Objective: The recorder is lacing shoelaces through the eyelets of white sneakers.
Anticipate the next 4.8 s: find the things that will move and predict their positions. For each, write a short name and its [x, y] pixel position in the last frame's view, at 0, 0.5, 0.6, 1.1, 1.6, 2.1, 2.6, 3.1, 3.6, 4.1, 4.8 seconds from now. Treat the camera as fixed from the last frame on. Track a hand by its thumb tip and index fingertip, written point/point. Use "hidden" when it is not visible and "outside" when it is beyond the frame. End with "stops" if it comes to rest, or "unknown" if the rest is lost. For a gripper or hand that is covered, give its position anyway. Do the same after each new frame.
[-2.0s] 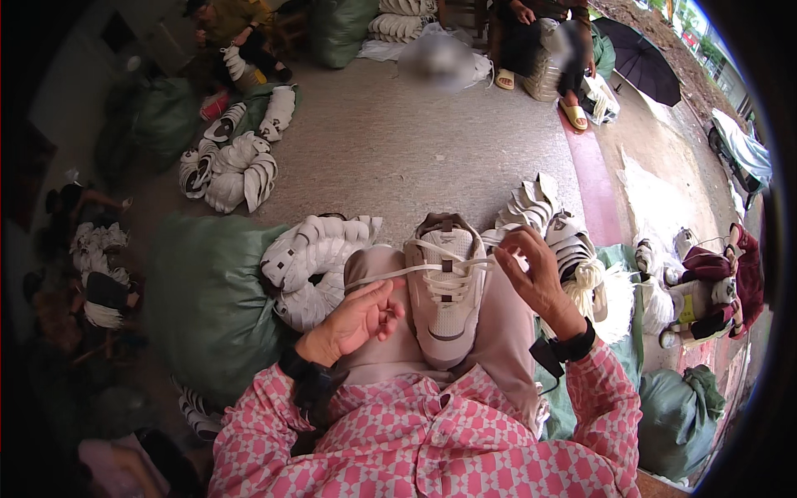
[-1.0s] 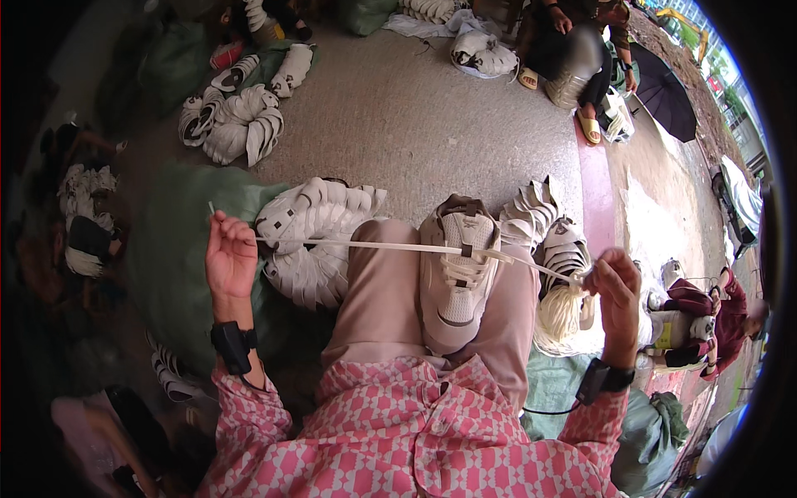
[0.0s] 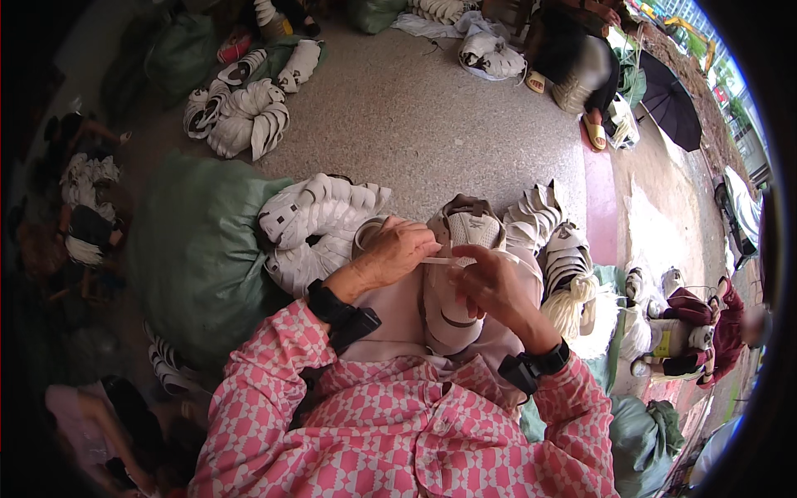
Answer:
white shoelace: [451, 261] [454, 263] [459, 256] [452, 263] [460, 269] [470, 256] [465, 248] [460, 246] [472, 253] [470, 260] [462, 252]
left hand: [435, 249]/[429, 250] [442, 250]/[436, 245] [443, 238]/[440, 222] [430, 252]/[452, 235] [439, 254]/[449, 235] [452, 266]/[439, 249] [434, 227]/[443, 217] [437, 245]/[432, 239] [438, 272]/[431, 266] [441, 270]/[431, 266] [453, 214]/[460, 211]
right hand: [455, 273]/[456, 258] [450, 280]/[454, 257] [468, 266]/[468, 245] [466, 254]/[462, 246] [459, 253]/[456, 246] [496, 207]/[482, 208] [579, 202]/[574, 195] [565, 223]/[558, 216] [496, 269]/[498, 260] [490, 286]/[513, 283] [494, 229]/[500, 224]

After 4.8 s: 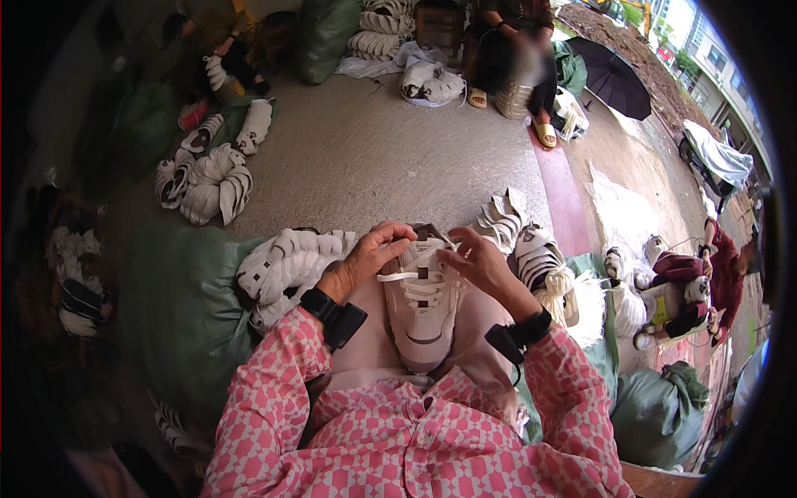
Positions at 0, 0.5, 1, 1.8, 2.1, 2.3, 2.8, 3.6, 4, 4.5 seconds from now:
left hand: [407, 243]/[414, 239] [412, 256]/[408, 253] [425, 254]/[422, 248] [445, 225]/[449, 239] [449, 233]/[454, 245] [444, 246]/[451, 257] [396, 231]/[409, 241] [342, 243]/[362, 241] [336, 245]/[352, 239] [348, 257]/[345, 246]
right hand: [448, 249]/[456, 243] [467, 253]/[463, 266] [484, 243]/[477, 250] [469, 251]/[462, 258] [461, 230]/[441, 234] [464, 223]/[438, 226] [512, 252]/[504, 246] [527, 272]/[519, 267] [527, 264]/[518, 258] [503, 261]/[495, 261]

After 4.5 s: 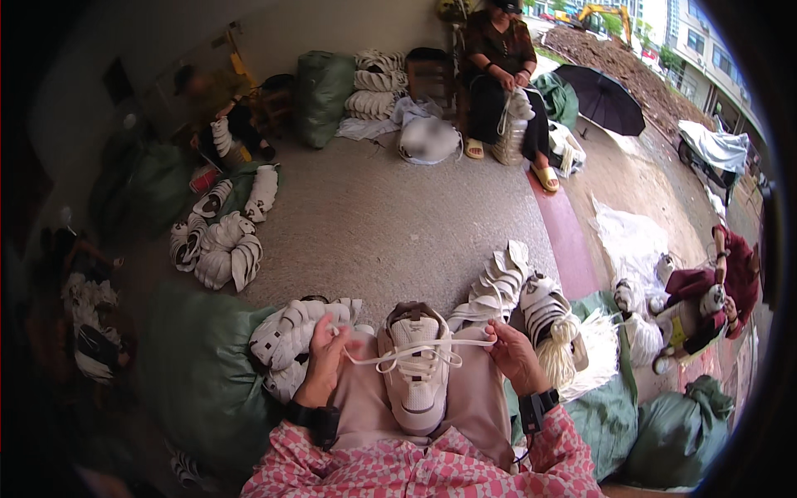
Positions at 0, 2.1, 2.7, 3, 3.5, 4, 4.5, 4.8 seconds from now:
left hand: [349, 329]/[347, 318] [395, 317]/[392, 313] [372, 350]/[381, 354] [382, 336]/[384, 335] [386, 337]/[389, 329] [375, 308]/[378, 306] [391, 324]/[391, 339] [386, 322]/[388, 329]
right hand: [499, 321]/[492, 321] [481, 327]/[463, 340] [463, 339]/[466, 329] [443, 326]/[446, 311] [448, 320]/[448, 317] [441, 330]/[425, 324] [442, 324]/[436, 318] [438, 335]/[436, 328]

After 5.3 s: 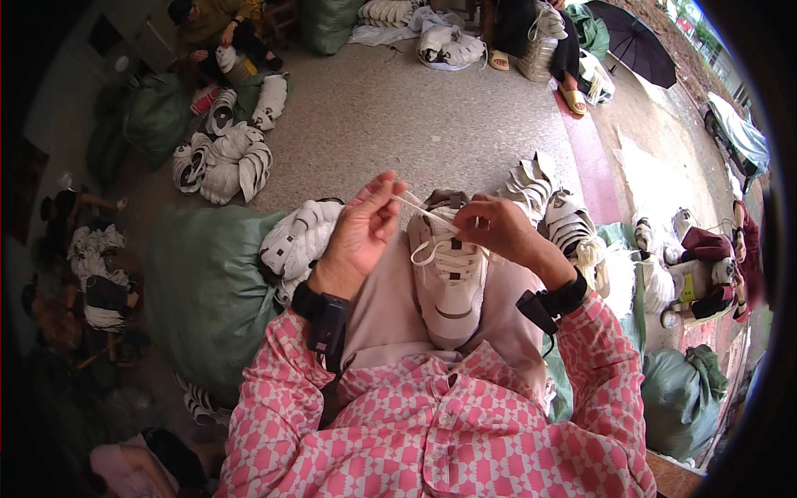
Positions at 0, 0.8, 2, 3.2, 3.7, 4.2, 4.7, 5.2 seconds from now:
white sneaker upper, laced: [450, 270] [452, 272] [455, 275] [455, 269] [455, 269] [455, 269] [450, 269] [520, 277]
white shoelace: [446, 237] [454, 254] [451, 257] [459, 244] [456, 247] [451, 247] [452, 248] [471, 261]
left hand: [384, 187]/[390, 177] [404, 224]/[413, 221] [424, 232]/[423, 245] [430, 246]/[422, 243] [423, 265]/[420, 255] [422, 257]/[425, 242] [421, 190]/[424, 203] [455, 204]/[447, 215]
right hand: [464, 235]/[461, 227] [443, 228]/[439, 222] [439, 239]/[439, 230] [504, 216]/[501, 209] [500, 271]/[492, 254] [504, 274]/[498, 263] [470, 200]/[469, 212] [545, 234]/[530, 218]

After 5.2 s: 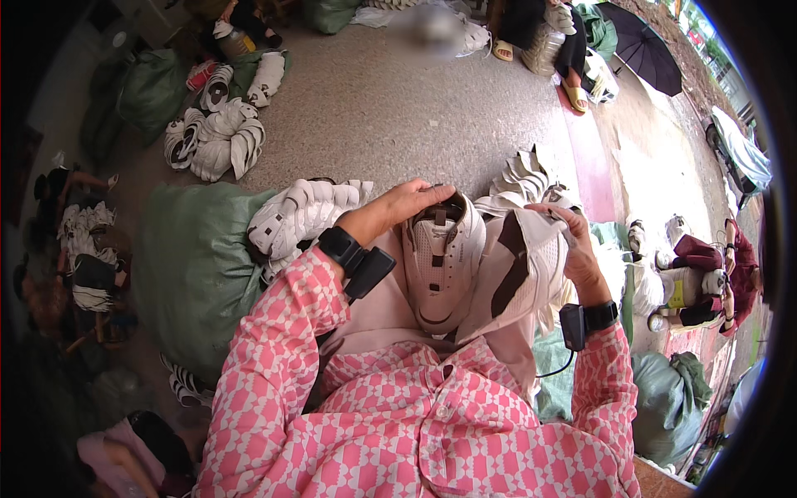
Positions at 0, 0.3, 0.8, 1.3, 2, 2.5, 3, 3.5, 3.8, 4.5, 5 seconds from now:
white sneaker upper, laced: [517, 271] [495, 266] [472, 263] hidden hidden hidden hidden hidden hidden hidden hidden
white shoelace: [466, 250] [478, 260] [501, 276] hidden hidden hidden hidden hidden hidden hidden hidden
white sneaker upper, unlaced: [442, 261] [435, 266] [259, 184] [437, 248] [432, 257] [434, 260] [434, 265] [436, 259] [449, 259] [442, 252] [442, 252]
white shoelace: hidden hidden hidden hidden hidden hidden hidden [566, 267] [593, 267] [507, 268] [263, 212]
bundle of white shoelaces: [606, 274] [606, 274] [606, 274] [606, 274] [606, 274] [581, 278] [581, 282] [598, 287] [627, 292] [601, 295] [582, 289]
left hand: [452, 191]/[443, 202] [444, 236]/[447, 200] [293, 115]/[338, 111] [429, 179]/[427, 186] [426, 212]/[418, 173] [462, 266]/[468, 206] [458, 267]/[463, 208] [460, 258]/[465, 202] [466, 262]/[483, 207] [412, 241]/[412, 256] [136, 179]/[147, 181]
right hand: [545, 228]/[529, 211] [522, 227]/[512, 204] [512, 212]/[507, 204] [501, 184]/[493, 186] [522, 201]/[507, 195] [580, 262]/[581, 257] [544, 286]/[543, 283] [564, 267]/[565, 269] [598, 258]/[596, 254] [545, 293]/[546, 258] [514, 280]/[515, 266]

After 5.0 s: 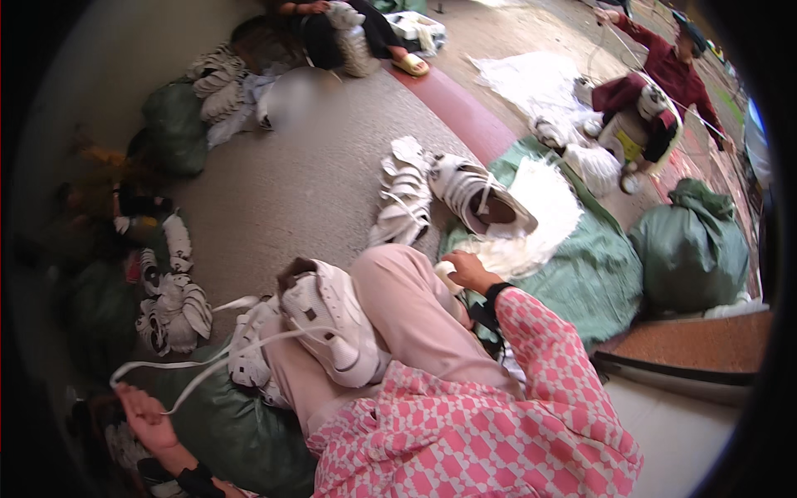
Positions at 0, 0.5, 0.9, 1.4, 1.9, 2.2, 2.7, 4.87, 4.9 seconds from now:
white shoelace: [205, 365] [329, 353] [318, 322] [353, 312] [378, 360] [360, 365] stops
bundle of white shoelaces: [523, 234] [514, 252] stops
left hand: [126, 386]/[131, 384] [321, 369]/[341, 355] [188, 403]/[209, 423] [181, 398]/[181, 396] [185, 422]/[185, 412] [208, 359]/[219, 349] [342, 336]/[338, 328] [273, 349]/[269, 351] [255, 357]/[252, 359]
right hand: [456, 273]/[448, 261] [347, 382]/[325, 355] [501, 179]/[495, 192] [580, 181]/[574, 179] [638, 200]/[633, 192] [500, 184]/[497, 175] [369, 326]/[364, 322] [389, 316]/[388, 305] [395, 312]/[393, 302]

